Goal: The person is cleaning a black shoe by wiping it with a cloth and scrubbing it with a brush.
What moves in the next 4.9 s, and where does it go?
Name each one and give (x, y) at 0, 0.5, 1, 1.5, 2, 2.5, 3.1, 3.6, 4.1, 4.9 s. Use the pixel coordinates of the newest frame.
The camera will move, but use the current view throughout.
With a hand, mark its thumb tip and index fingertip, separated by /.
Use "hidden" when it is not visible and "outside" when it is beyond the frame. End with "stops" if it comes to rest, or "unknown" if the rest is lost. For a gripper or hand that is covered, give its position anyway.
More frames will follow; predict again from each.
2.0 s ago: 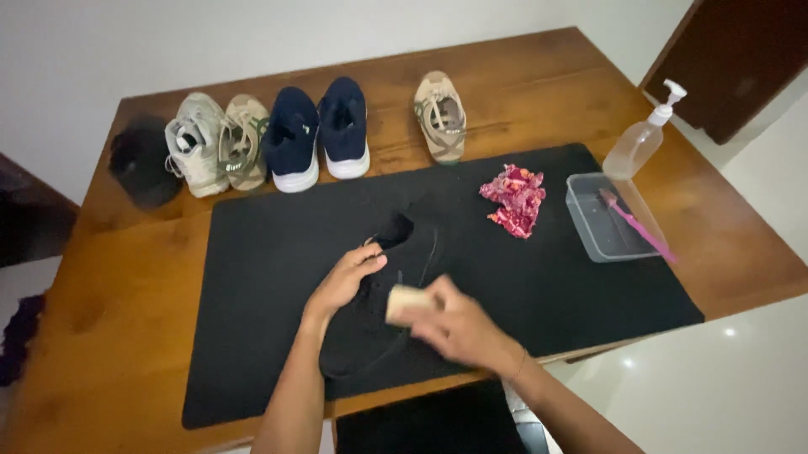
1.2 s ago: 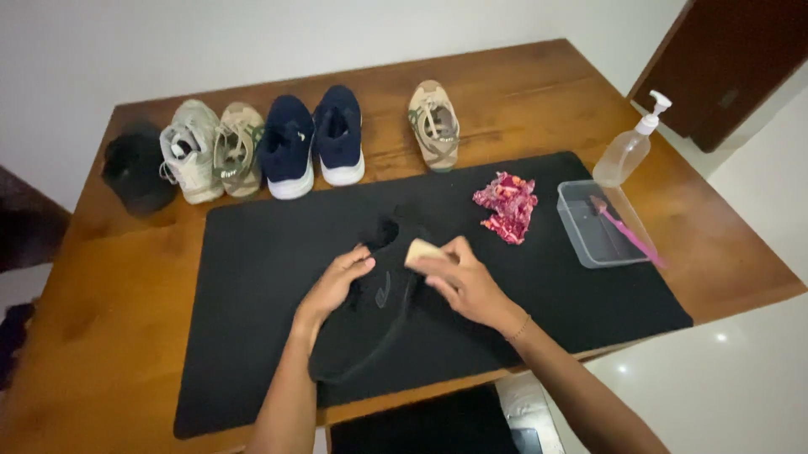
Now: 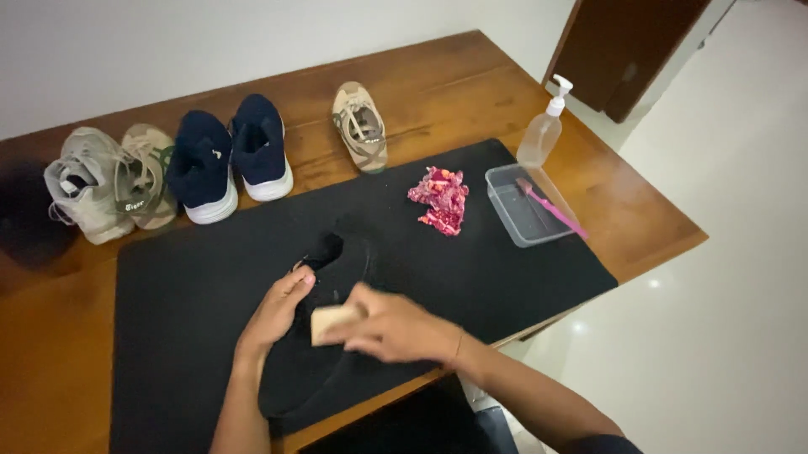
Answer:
black shoe: (314, 325) (318, 326) (318, 327) (313, 328) (307, 338) (313, 324) (315, 339) (311, 306) (316, 307) (325, 318)
wooden shoe brush: (343, 324) (358, 337) (483, 245) stops
pink patterned cloth: (439, 198) (439, 198) (439, 198) (431, 207) (314, 305) (315, 355) (340, 340) (415, 276) (410, 277) (427, 270)
left hand: (310, 278)/(314, 292) (313, 280)/(315, 297) (309, 280)/(311, 298) (308, 279)/(311, 296) (308, 282)/(309, 299) (317, 286)/(313, 301) (317, 283)/(317, 298) (288, 265)/(284, 277) (306, 274)/(283, 261) (300, 327)/(276, 315)
right hand: (346, 350)/(340, 339) (361, 355)/(339, 349) (467, 254)/(471, 230) (433, 220)/(417, 190) (328, 321)/(310, 309) (320, 377)/(314, 370) (338, 351)/(333, 350) (418, 295)/(401, 251) (409, 290)/(397, 285) (422, 270)/(405, 265)

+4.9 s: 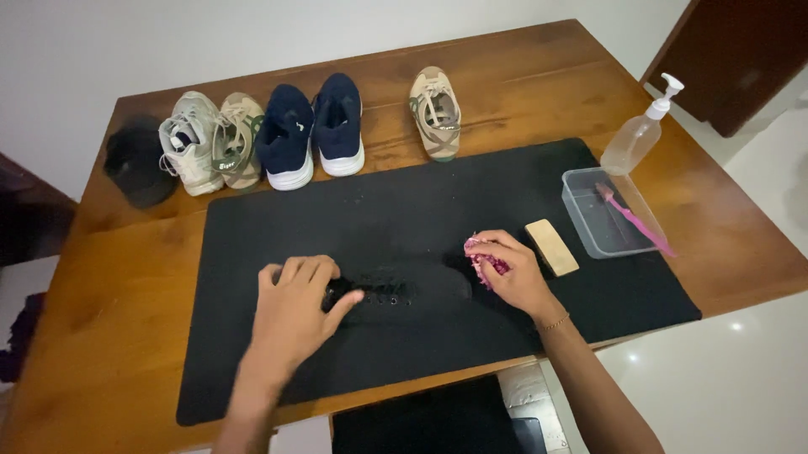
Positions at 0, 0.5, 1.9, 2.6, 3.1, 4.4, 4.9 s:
black shoe: (381, 290) (387, 271) (380, 262) (374, 274) (372, 277) (383, 271) (387, 268)
pink patterned cloth: (487, 260) (502, 254) (345, 320) (412, 224) (412, 229) (427, 212) (505, 182)
left hand: (358, 294)/(337, 279) (361, 306)/(336, 322) (316, 320)/(321, 329) (330, 317)/(331, 332) (332, 314)/(332, 332) (339, 309)/(333, 330) (340, 309)/(335, 329)
right hand: (482, 259)/(466, 252) (515, 246)/(499, 227) (338, 327)/(345, 338) (399, 207)/(399, 194) (403, 252)/(392, 224) (423, 229)/(414, 210) (497, 191)/(495, 161)

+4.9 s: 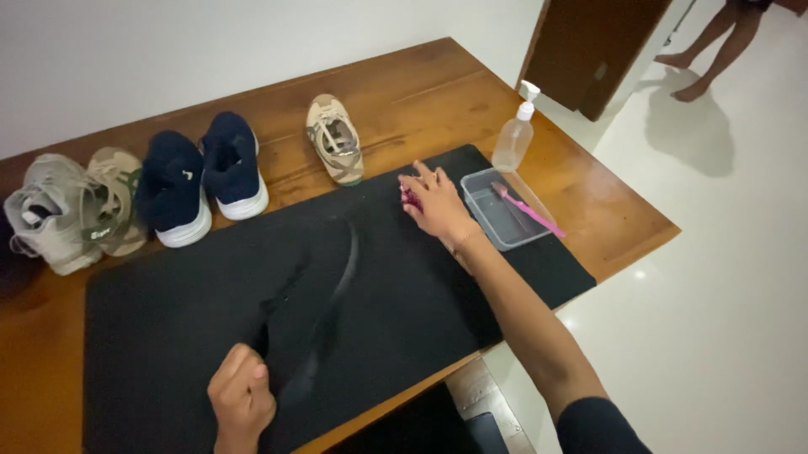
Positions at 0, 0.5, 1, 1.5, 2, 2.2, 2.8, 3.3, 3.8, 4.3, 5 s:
wooden shoe brush: (460, 256) (457, 243) (492, 205) (336, 277) (309, 324) (306, 332) (307, 328) (304, 344) (299, 359) (310, 358) (315, 358)
left hand: (259, 367)/(260, 389) (262, 361)/(269, 381) (265, 363)/(255, 389) (272, 357)/(270, 329) (270, 361)/(268, 371) (273, 360)/(259, 359) (272, 357)/(269, 351) (266, 355)/(267, 348) (258, 352)/(260, 346) stops
right hand: (407, 206)/(400, 178) (452, 253)/(445, 231) (485, 199)/(484, 208) (337, 290)/(327, 260) (312, 345)/(291, 323) (312, 344)/(290, 322) (312, 348)/(282, 333) (309, 365)/(285, 343) (303, 377)/(277, 359) (312, 379)/(291, 358) (314, 381)/(291, 362)

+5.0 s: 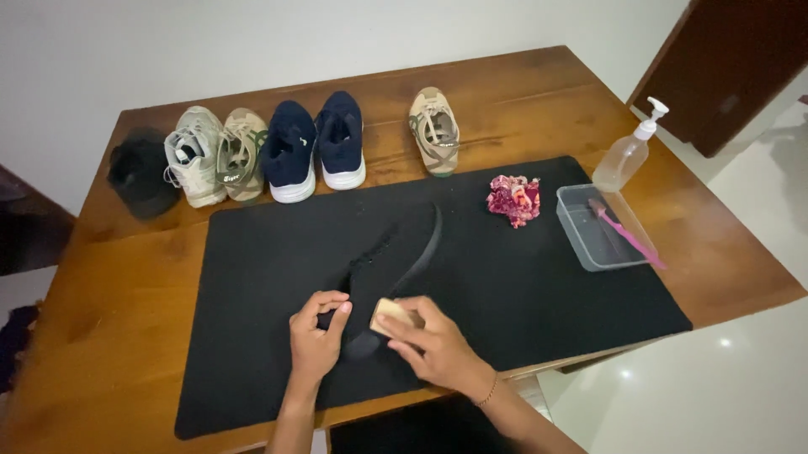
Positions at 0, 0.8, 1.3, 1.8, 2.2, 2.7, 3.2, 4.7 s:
wooden shoe brush: (398, 322) (408, 306) (514, 255) (525, 261) stops
pink patterned cloth: (514, 199) (514, 199) (514, 199) (509, 195) (527, 185) (585, 213) (517, 216) (397, 266)
right hand: (392, 342)/(379, 318) (402, 323)/(392, 305) (502, 261)/(514, 250) (521, 215)/(497, 183) (529, 172)/(517, 175) (596, 214)/(584, 205) (527, 213)/(515, 202) (390, 272)/(394, 250)

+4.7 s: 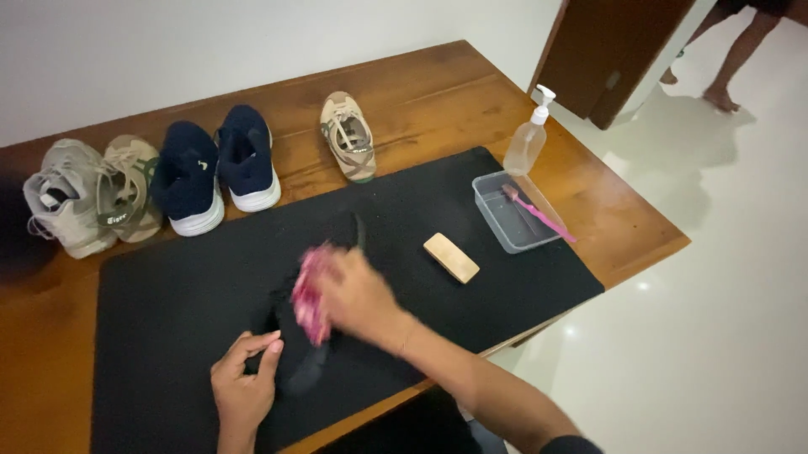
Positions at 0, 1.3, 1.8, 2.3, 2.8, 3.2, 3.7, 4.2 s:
wooden shoe brush: (451, 257) (509, 192) (405, 217) (319, 297) (343, 275) (424, 316) (423, 314) (426, 301)
pink patterned cloth: (316, 293) (422, 199) stops
left hand: (278, 345)/(279, 333) (274, 345)/(272, 335) (279, 347)/(279, 338) (281, 348)/(282, 337) (282, 349)/(285, 337) (271, 357)/(280, 350) (313, 365)/(278, 346) (276, 370)/(280, 359)
right hand: (309, 301)/(309, 276) (496, 201)/(502, 180) (409, 230)/(398, 209) (326, 325)/(297, 301) (332, 291)/(349, 278) (430, 328)/(417, 299) (427, 320)/(414, 293) (424, 314)/(420, 285)

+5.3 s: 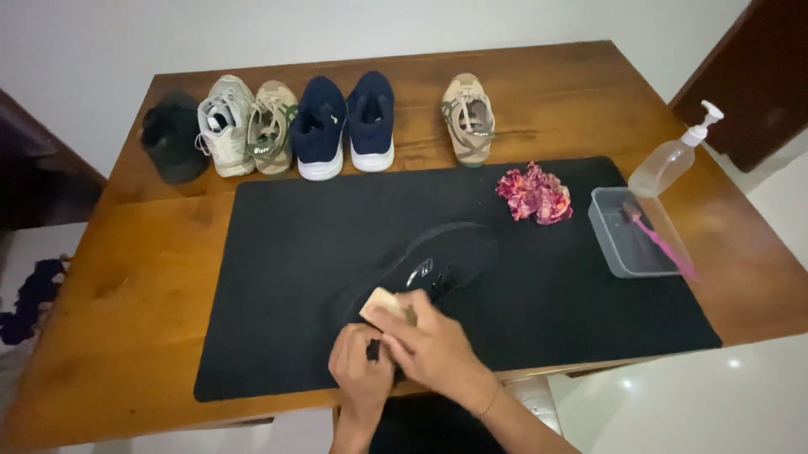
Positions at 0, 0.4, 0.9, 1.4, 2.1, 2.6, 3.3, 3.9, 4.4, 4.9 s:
black shoe: (414, 280) (413, 281) (413, 282) (416, 284) (414, 288) (415, 285) (395, 283) (415, 264) (435, 279) (429, 272)
wooden shoe brush: (388, 313) (431, 277) (414, 275) (400, 267) (420, 269) (439, 263) (647, 239) (626, 212) (447, 277) (404, 330)
left hand: (378, 329)/(380, 340) (370, 330)/(379, 345) (372, 334)/(377, 346) (373, 337)/(379, 357) (374, 338)/(379, 358) (369, 336)/(379, 354) (391, 325)/(370, 319) (389, 309)/(383, 302) (397, 316)/(373, 329) (369, 307)/(363, 327)
right hand: (391, 337)/(368, 313) (425, 296)/(417, 266) (414, 295)/(398, 272) (398, 283)/(384, 270) (419, 297)/(404, 273) (435, 289)/(424, 266) (636, 248)/(653, 223) (618, 219)/(627, 197) (448, 298)/(441, 270) (407, 349)/(389, 326)

